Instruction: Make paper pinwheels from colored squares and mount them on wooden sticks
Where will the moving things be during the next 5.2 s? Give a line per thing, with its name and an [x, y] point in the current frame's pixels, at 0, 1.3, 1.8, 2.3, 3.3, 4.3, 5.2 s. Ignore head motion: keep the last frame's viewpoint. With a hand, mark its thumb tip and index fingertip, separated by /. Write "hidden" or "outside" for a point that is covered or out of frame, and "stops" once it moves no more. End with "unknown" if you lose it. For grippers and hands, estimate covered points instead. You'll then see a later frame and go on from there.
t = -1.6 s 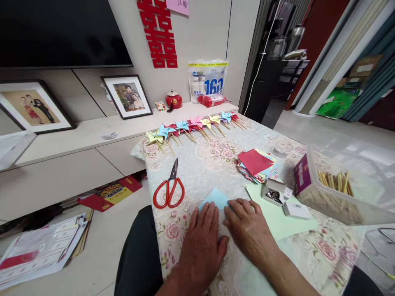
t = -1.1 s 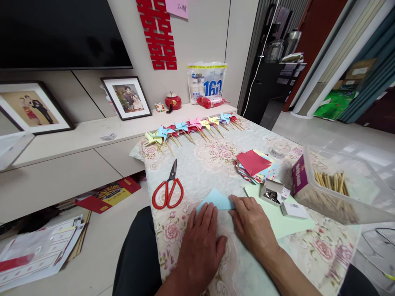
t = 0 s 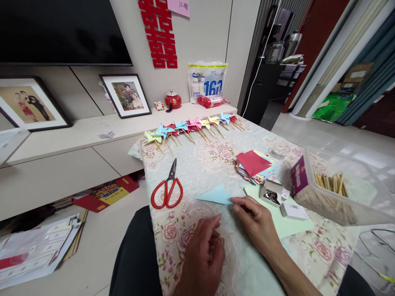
light blue paper square: [216, 196] [223, 200] [229, 205] [234, 215] [241, 218] [238, 216] [231, 215]
left hand: [217, 238]/[220, 216] [223, 205]/[228, 208] [224, 210]/[227, 199] [228, 213]/[226, 197] [234, 215]/[230, 225] [229, 213]/[226, 222] [220, 201]/[225, 198]
right hand: [235, 206]/[229, 202] [234, 210]/[228, 212] [232, 210]/[228, 211] [232, 212]/[231, 191] [231, 213]/[235, 219] [237, 205]/[235, 208] [237, 211]/[232, 215]

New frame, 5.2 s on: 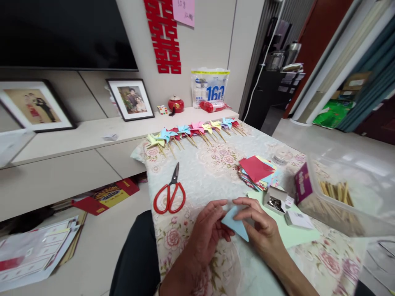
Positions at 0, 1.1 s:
light blue paper square: [235, 222] [193, 214]
red-handled scissors: [172, 188] [183, 186]
left hand: [224, 207]/[229, 205] [192, 211]/[196, 207]
right hand: [241, 218]/[237, 222] [189, 198]/[190, 196]

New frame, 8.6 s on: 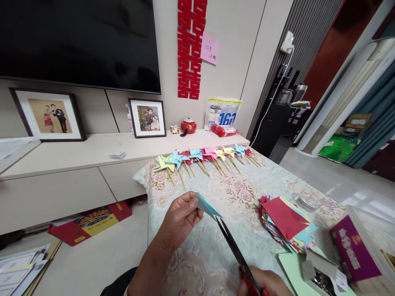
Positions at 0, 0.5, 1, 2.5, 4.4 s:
light blue paper square: [207, 207] [214, 217] [224, 215] [236, 241] [208, 206]
red-handled scissors: hidden hidden [271, 248] [282, 246] hidden
left hand: [199, 198]/[199, 199] [209, 208]/[210, 212] [220, 211]/[218, 215] [238, 233]/[235, 227] [210, 206]/[204, 214]

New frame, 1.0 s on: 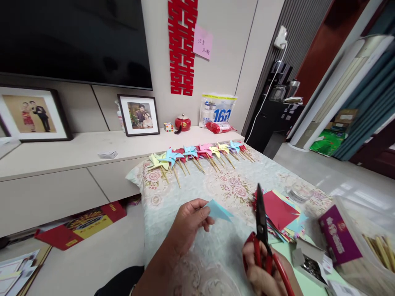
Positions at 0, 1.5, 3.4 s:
light blue paper square: [218, 210] [230, 235] [202, 203]
red-handled scissors: [264, 240] [274, 237] hidden
left hand: [214, 207]/[212, 211] [232, 228]/[229, 222] [203, 202]/[198, 210]
right hand: [247, 264]/[243, 251] [257, 249]/[251, 233] unknown

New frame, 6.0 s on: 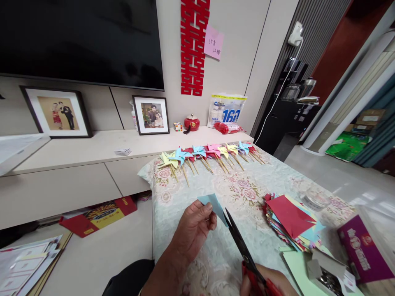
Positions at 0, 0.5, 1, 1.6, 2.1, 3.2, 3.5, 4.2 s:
light blue paper square: [214, 206] [216, 208] [206, 200] [217, 213] [250, 253] [252, 250] [258, 244] [245, 245]
red-handled scissors: hidden hidden [249, 245] [200, 232] [206, 225] stops
left hand: [215, 205]/[208, 212] [217, 205]/[212, 211] [206, 199]/[200, 204] [218, 210]/[215, 213] [250, 249]/[248, 248] [257, 243]/[253, 237] [259, 246]/[247, 232] [260, 253]/[243, 218]

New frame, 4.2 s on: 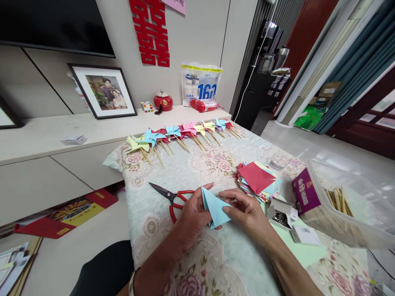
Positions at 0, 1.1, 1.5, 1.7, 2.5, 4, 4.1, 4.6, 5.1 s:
light blue paper square: [215, 208] [217, 212] [218, 213] [218, 211] [219, 228] [217, 205] [217, 205] [216, 204] [214, 201]
left hand: [225, 211]/[214, 186] [219, 205]/[219, 203] [223, 209]/[223, 203] [224, 209]/[225, 204] [221, 226]/[224, 212] [222, 206]/[220, 197] [221, 207]/[220, 197] [221, 207]/[219, 198] [217, 201]/[214, 198]
right hand: [222, 208]/[219, 196] [223, 212]/[218, 197] [222, 216]/[218, 198] [223, 215]/[219, 196] [224, 218]/[219, 198] [227, 204]/[230, 175] [227, 203]/[230, 175] [227, 201]/[232, 174] [229, 200]/[232, 182]

